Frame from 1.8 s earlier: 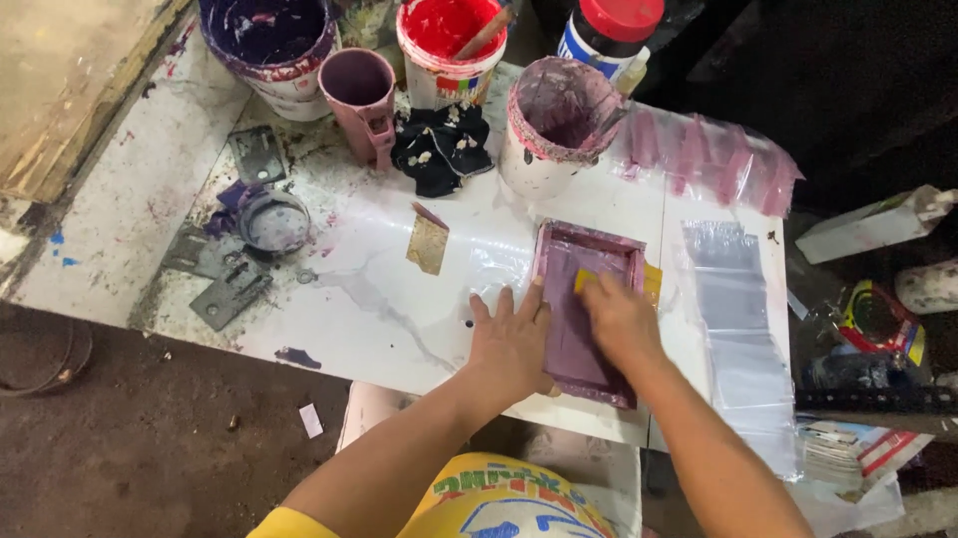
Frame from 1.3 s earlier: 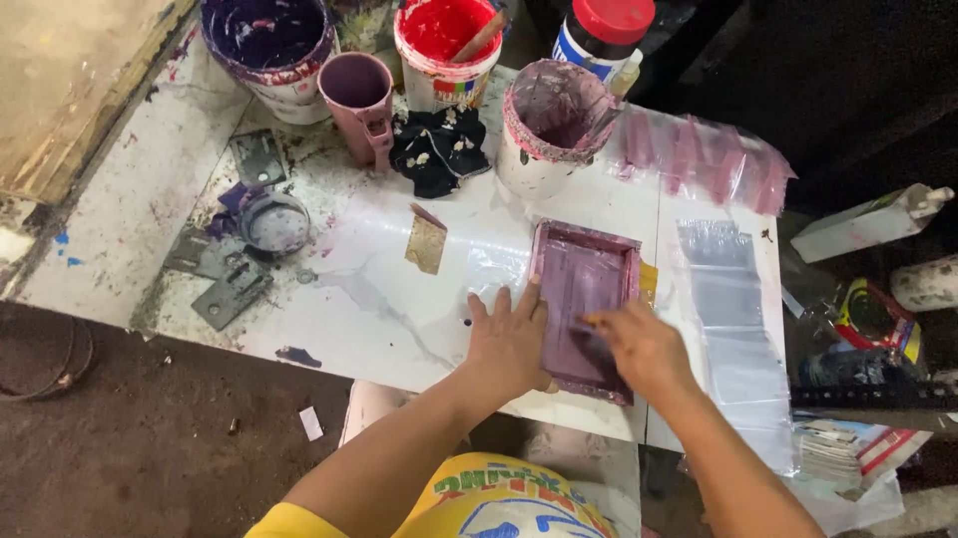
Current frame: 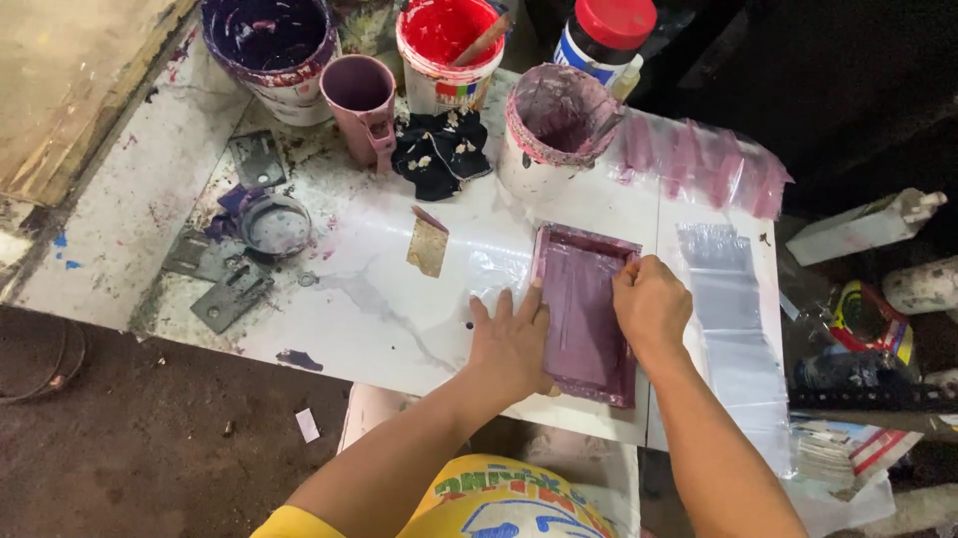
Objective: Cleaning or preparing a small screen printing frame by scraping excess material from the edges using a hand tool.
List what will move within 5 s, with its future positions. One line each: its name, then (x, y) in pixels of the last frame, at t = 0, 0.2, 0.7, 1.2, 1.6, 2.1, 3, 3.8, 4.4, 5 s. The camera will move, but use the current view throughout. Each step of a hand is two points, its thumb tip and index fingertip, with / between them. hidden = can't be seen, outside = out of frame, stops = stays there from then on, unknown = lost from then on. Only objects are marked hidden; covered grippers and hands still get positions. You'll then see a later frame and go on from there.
small orange-yellow squeegee: (627, 271) (625, 260) (579, 290) (593, 250) (579, 324) (563, 237) (590, 268) (596, 302) (575, 304) (605, 295)
right hand: (630, 275)/(634, 282) (637, 262)/(639, 269) (580, 296)/(582, 295) (605, 256)/(609, 254) (594, 332)/(583, 326) (574, 243)/(574, 243) (598, 272)/(596, 265) (601, 303)/(596, 298) (583, 310)/(572, 307) (607, 306)/(608, 298)

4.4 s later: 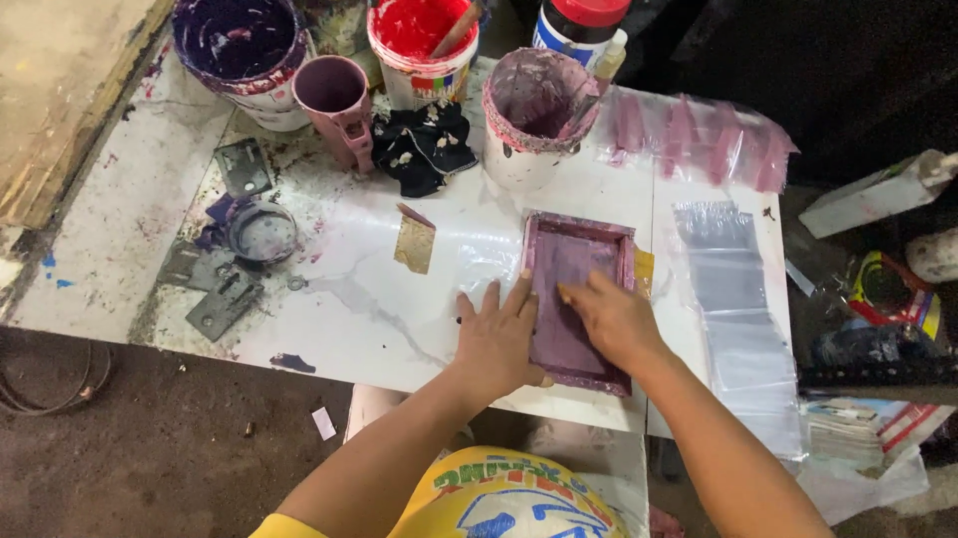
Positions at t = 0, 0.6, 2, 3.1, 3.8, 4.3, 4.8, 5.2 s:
small orange-yellow squeegee: (567, 296) (598, 285) (561, 367) (571, 364) (581, 307) (589, 253) (574, 290) (566, 360)
right hand: (575, 302)/(565, 298) (600, 296)/(601, 288) (572, 358)/(575, 374) (584, 353)/(587, 362) (586, 313)/(583, 311) (592, 259)/(591, 252) (579, 294)/(571, 291) (580, 368)/(570, 367)

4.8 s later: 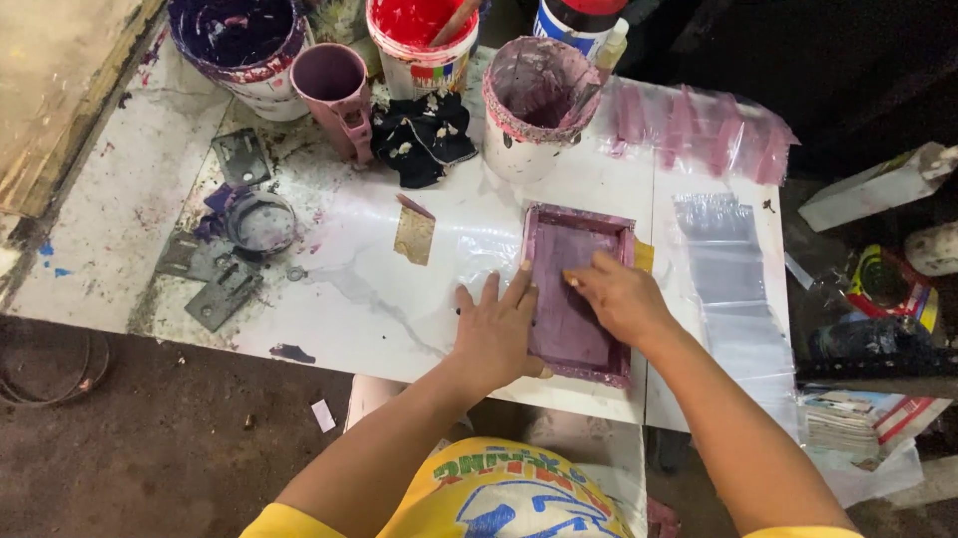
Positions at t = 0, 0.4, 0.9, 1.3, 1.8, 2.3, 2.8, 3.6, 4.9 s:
small orange-yellow squeegee: (573, 281) (565, 351) (582, 238) (568, 352) (580, 252) (569, 328) (571, 255) (568, 351) (587, 235)
right hand: (578, 285)/(570, 283) (579, 359)/(569, 358) (586, 246)/(586, 243) (577, 357)/(571, 351) (586, 259)/(583, 252) (574, 331)/(570, 330) (578, 265)/(576, 259) (580, 348)/(574, 346) (589, 247)/(592, 242)

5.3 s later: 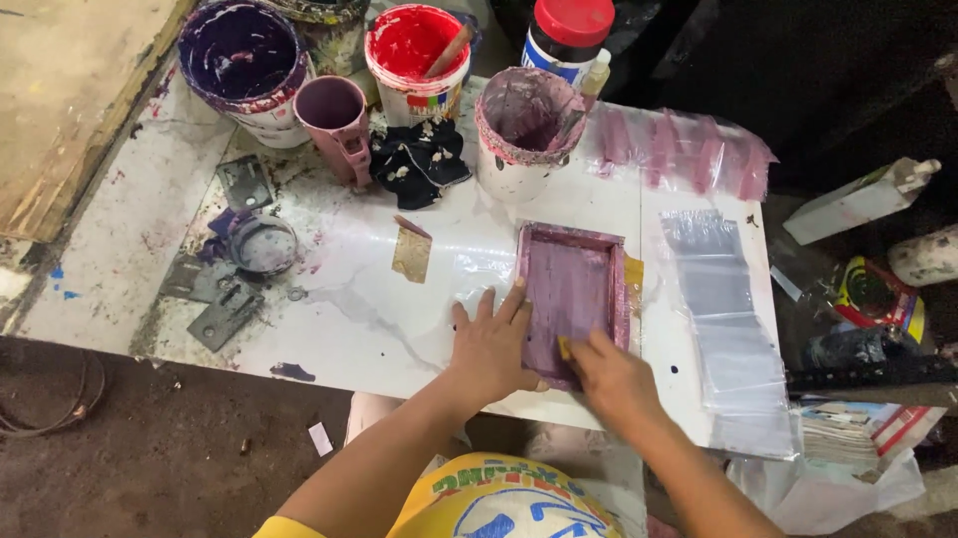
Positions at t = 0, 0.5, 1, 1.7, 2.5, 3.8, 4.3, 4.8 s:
small orange-yellow squeegee: (564, 348) (577, 259) (564, 360) (578, 262) (581, 260) (558, 241) (538, 247) (557, 369)
right hand: (580, 361)/(569, 350) (581, 265)/(581, 263) (575, 371)/(565, 360) (585, 262)/(585, 260) (585, 258)/(584, 259) (566, 246)/(567, 241) (543, 251)/(539, 249) (571, 365)/(567, 369)

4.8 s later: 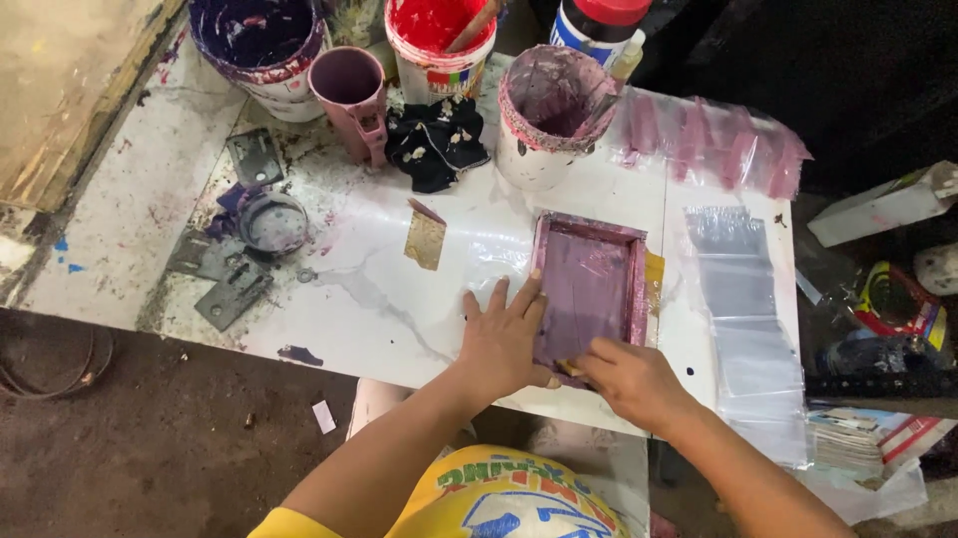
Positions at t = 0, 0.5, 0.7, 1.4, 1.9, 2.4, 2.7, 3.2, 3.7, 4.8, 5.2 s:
small orange-yellow squeegee: (569, 368) (608, 258) (601, 265) (572, 233) (557, 304) (612, 279) (603, 296) (596, 282) (559, 229) (582, 235) (618, 250)
left hand: (555, 379)/(543, 299) (555, 379)/(545, 299) (555, 378)/(544, 299) (551, 378)/(543, 299) (555, 381)/(545, 280) (557, 382)/(545, 287) stops
right hand: (584, 364)/(578, 368) (608, 264)/(609, 260) (601, 272)/(601, 266) (580, 235)/(579, 230) (572, 310)/(569, 314) (610, 294)/(611, 287) (607, 298)/(607, 295) (593, 287)/(596, 282) (567, 234)/(565, 232) (595, 241)/(594, 235) (622, 257)/(625, 254)

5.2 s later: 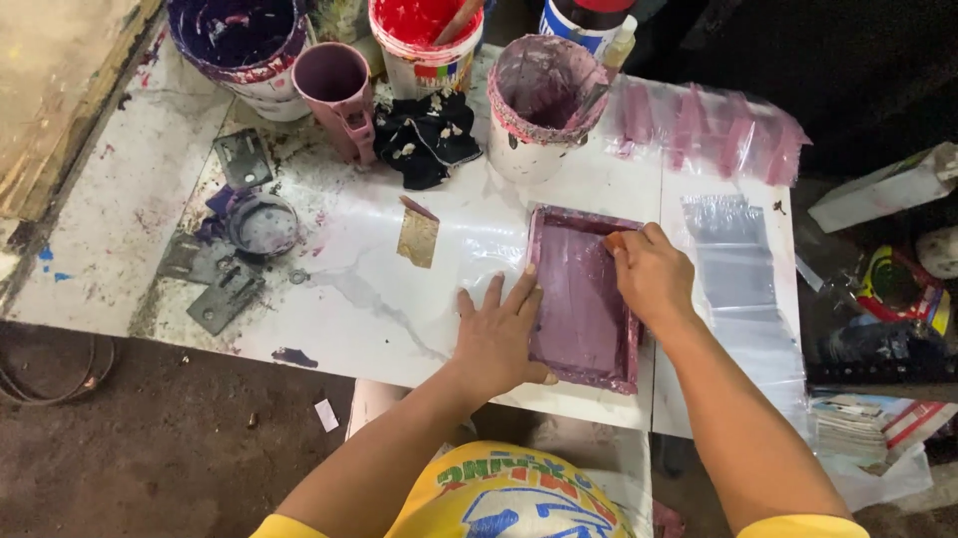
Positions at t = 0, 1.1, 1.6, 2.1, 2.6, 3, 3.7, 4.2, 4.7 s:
small orange-yellow squeegee: (614, 242) (578, 253) (579, 316) (583, 275) (589, 267) (577, 265) (598, 256) (575, 348) (577, 230)
right hand: (618, 248)/(621, 245) (587, 258)/(581, 257) (591, 324)/(584, 321) (591, 284)/(591, 284) (597, 274)/(599, 268) (585, 273)/(584, 273) (604, 263)/(603, 260) (596, 358)/(578, 340) (588, 237)/(586, 237)

